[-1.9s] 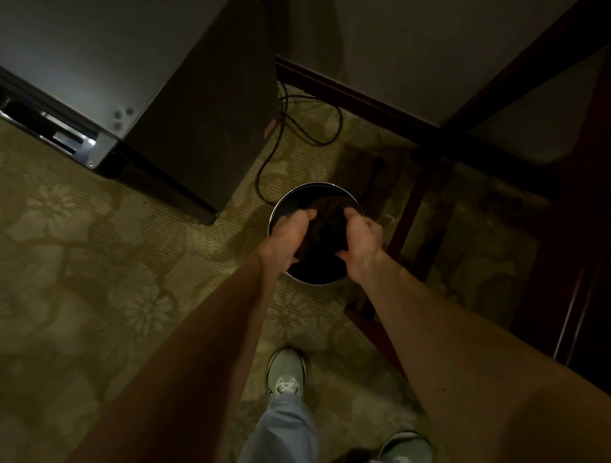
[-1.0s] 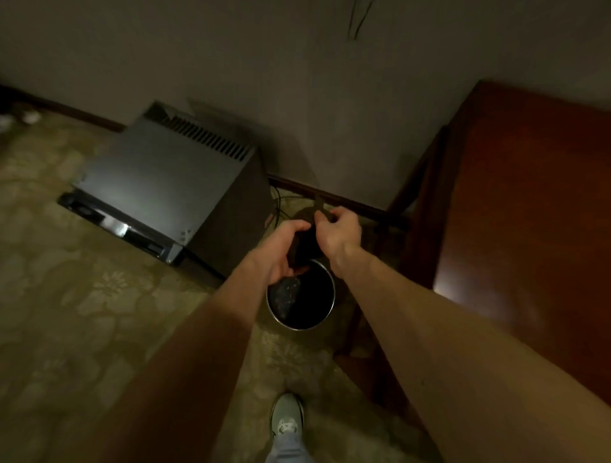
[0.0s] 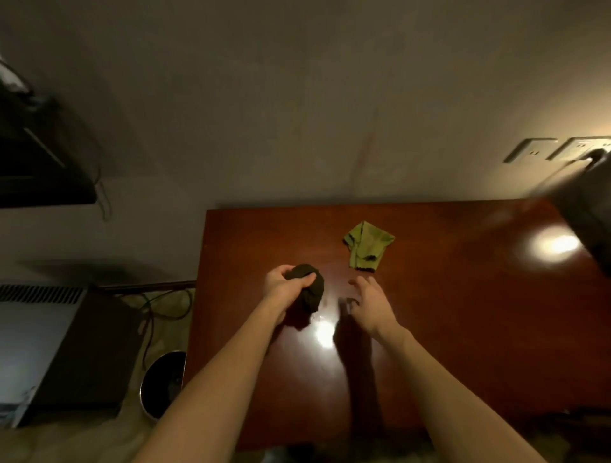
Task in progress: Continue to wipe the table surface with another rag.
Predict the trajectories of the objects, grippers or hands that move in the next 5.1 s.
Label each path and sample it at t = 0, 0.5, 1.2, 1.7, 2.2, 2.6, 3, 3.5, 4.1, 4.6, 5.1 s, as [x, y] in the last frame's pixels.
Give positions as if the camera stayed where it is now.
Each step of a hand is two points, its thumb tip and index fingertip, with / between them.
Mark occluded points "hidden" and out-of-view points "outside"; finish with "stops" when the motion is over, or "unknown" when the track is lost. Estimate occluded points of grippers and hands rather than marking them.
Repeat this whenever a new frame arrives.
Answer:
dark brown rag: [306, 286] [322, 233] [342, 221] stops
green cloth with zigzag edges: [368, 244] [366, 262] [301, 253] [264, 252] [277, 249] [271, 233] [276, 229] [268, 262] [269, 260] [257, 235] [246, 233]
left hand: [315, 275]/[302, 270] [328, 211]/[318, 212] [309, 229]/[303, 229] [252, 222]/[256, 234] [259, 208]/[258, 218] [252, 213]/[254, 212] [268, 209]/[256, 219] [260, 231]/[262, 236] [251, 245]/[247, 230] [235, 219]/[231, 204] [214, 247]/[200, 243]
right hand: [349, 298]/[350, 283] [346, 261]/[356, 254] [314, 226]/[311, 230] [283, 233]/[282, 240] [268, 216]/[275, 224] [291, 204]/[295, 213] [294, 178]/[299, 195] [275, 207]/[288, 221] [254, 243]/[261, 228] [239, 216]/[240, 203] [212, 226]/[210, 211]

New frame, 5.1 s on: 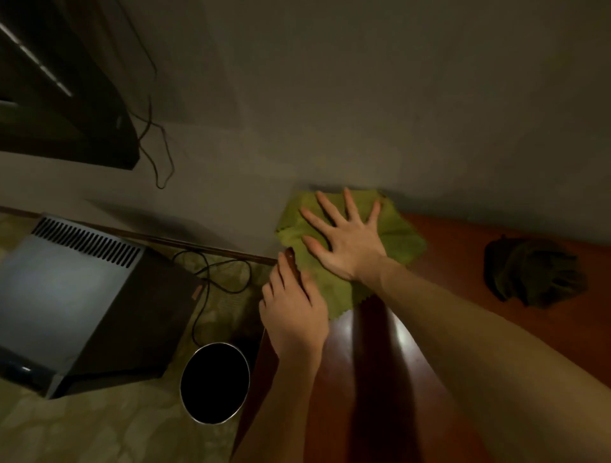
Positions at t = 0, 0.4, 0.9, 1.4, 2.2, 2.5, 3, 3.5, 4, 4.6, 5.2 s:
green cloth with zigzag edges: [347, 244] [360, 273] [372, 304] [369, 304] outside outside [400, 442] outside [548, 450] [569, 446] outside
left hand: [304, 274]/[283, 258] [313, 278]/[290, 254] [313, 276]/[294, 253] [312, 265]/[289, 248] [284, 318]/[273, 289] [282, 315]/[274, 284] [283, 325]/[269, 295] [316, 356]/[322, 323] [386, 383]/[374, 344] [394, 382]/[379, 342] [551, 321]/[575, 289]
right hand: [306, 237]/[305, 208] [321, 270]/[321, 238] [329, 307]/[328, 269] [326, 308]/[324, 269] outside/[227, 458] outside [360, 431]/[367, 384] [498, 432]/[522, 395] [508, 428]/[503, 382] [527, 422]/[524, 378] [564, 421]/[593, 397]

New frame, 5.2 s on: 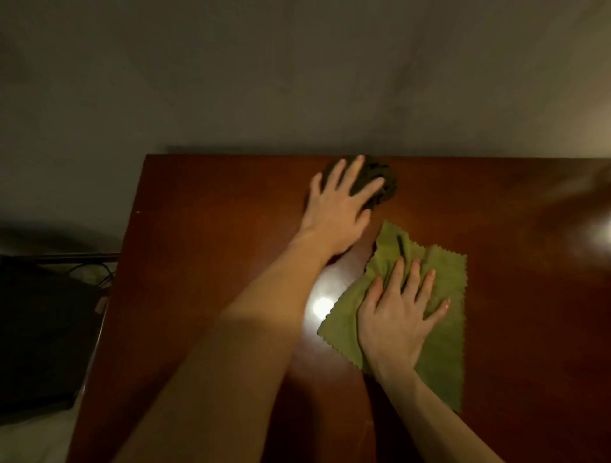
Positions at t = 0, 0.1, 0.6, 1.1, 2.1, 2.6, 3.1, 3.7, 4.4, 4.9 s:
dark brown rag: [364, 181] [365, 182] [211, 179] [207, 185] stops
green cloth with zigzag edges: [406, 310] [405, 296] [318, 206] [386, 349] [235, 431] [484, 384] [456, 226] [454, 205] [463, 210] [423, 196]
left hand: [363, 210]/[376, 181] [363, 204]/[378, 184] [210, 209]/[209, 190] [262, 274]/[265, 248] [192, 346]/[195, 309] [297, 311]/[289, 276] [356, 242]/[343, 214] [352, 241]/[335, 215] stops
right hand: [378, 284]/[401, 262] [382, 270]/[403, 251] [290, 201]/[283, 180] [346, 341]/[353, 303] [189, 425]/[203, 368] [454, 348]/[481, 328] [424, 212]/[427, 188] [423, 196]/[422, 177] [441, 196]/[442, 177] [404, 188]/[399, 169]

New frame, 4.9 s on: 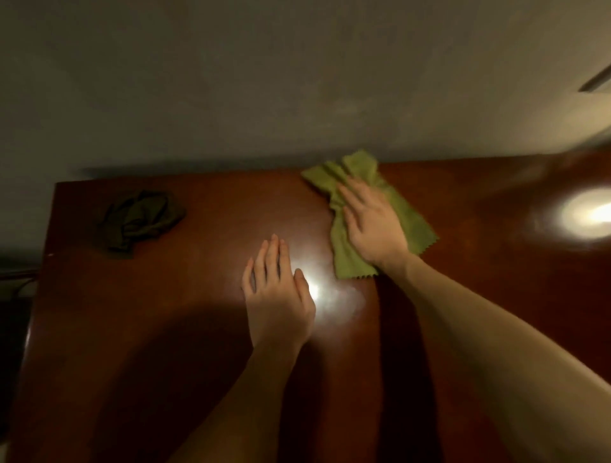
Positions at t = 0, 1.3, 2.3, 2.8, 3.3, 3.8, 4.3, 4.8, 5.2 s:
green cloth with zigzag edges: [367, 215] [391, 430] outside outside [429, 302] [460, 302] [476, 435] [485, 448] [589, 401]
left hand: [293, 273]/[276, 243] [277, 285]/[266, 254] [172, 429]/[133, 412] [166, 438]/[117, 418] [319, 327]/[295, 296] [338, 319]/[309, 292] [351, 334]/[338, 304] [402, 339]/[372, 312] [410, 340]/[378, 312]
right hand: [346, 208]/[341, 185] [367, 457]/[329, 437] outside outside [398, 310]/[384, 279] [433, 307]/[419, 278] [447, 445]/[426, 403] [453, 454]/[438, 406] [554, 384]/[559, 347]

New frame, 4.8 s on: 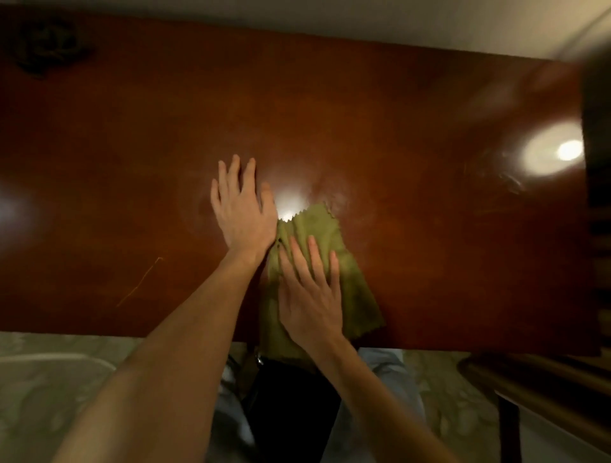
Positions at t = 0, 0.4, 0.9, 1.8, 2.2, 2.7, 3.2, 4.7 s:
green cloth with zigzag edges: [313, 286] [424, 277] [432, 168] [341, 154] [451, 116] [348, 253] [451, 306] [541, 210]
left hand: [263, 184]/[248, 161] [273, 189]/[255, 163] [280, 178]/[254, 163] [277, 179]/[252, 162] [277, 178]/[253, 163] [279, 177]/[255, 161] [278, 180]/[251, 161] [462, 205]/[455, 171]
right hand: [284, 284]/[285, 248] [400, 259]/[421, 234] [416, 150]/[431, 131] [312, 155]/[310, 129] [430, 106]/[439, 85] [322, 255]/[325, 217] [431, 294]/[443, 269] [524, 190]/[538, 173]

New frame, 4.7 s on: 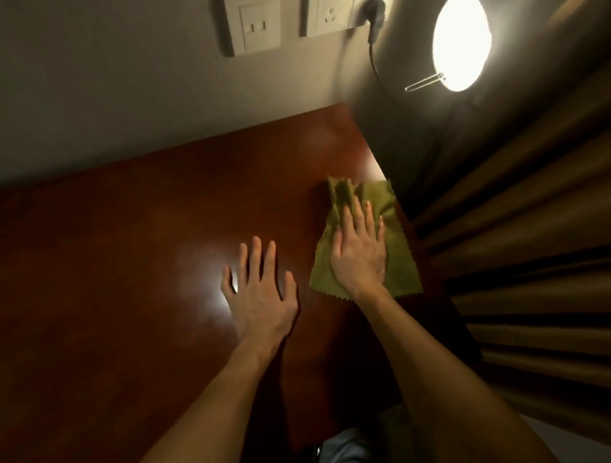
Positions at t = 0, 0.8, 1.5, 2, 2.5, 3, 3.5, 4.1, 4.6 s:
green cloth with zigzag edges: [364, 239] [273, 256] [251, 177] [337, 172] [229, 272] [171, 241] [202, 309] [351, 236] [397, 297]
left hand: [286, 270]/[266, 241] [230, 251]/[207, 226] [241, 247]/[217, 223] [241, 246]/[221, 225] [184, 261]/[174, 243] [56, 327]/[31, 309] [93, 324]/[79, 296] [96, 312]/[78, 288] [148, 285]/[100, 283]
right hand: [338, 228]/[348, 205] [239, 264]/[236, 232] [222, 174]/[218, 153] [309, 163]/[316, 140] [205, 295]/[183, 268] [142, 248]/[137, 223] [172, 315]/[169, 282] [328, 230]/[337, 207] [372, 286]/[376, 259]

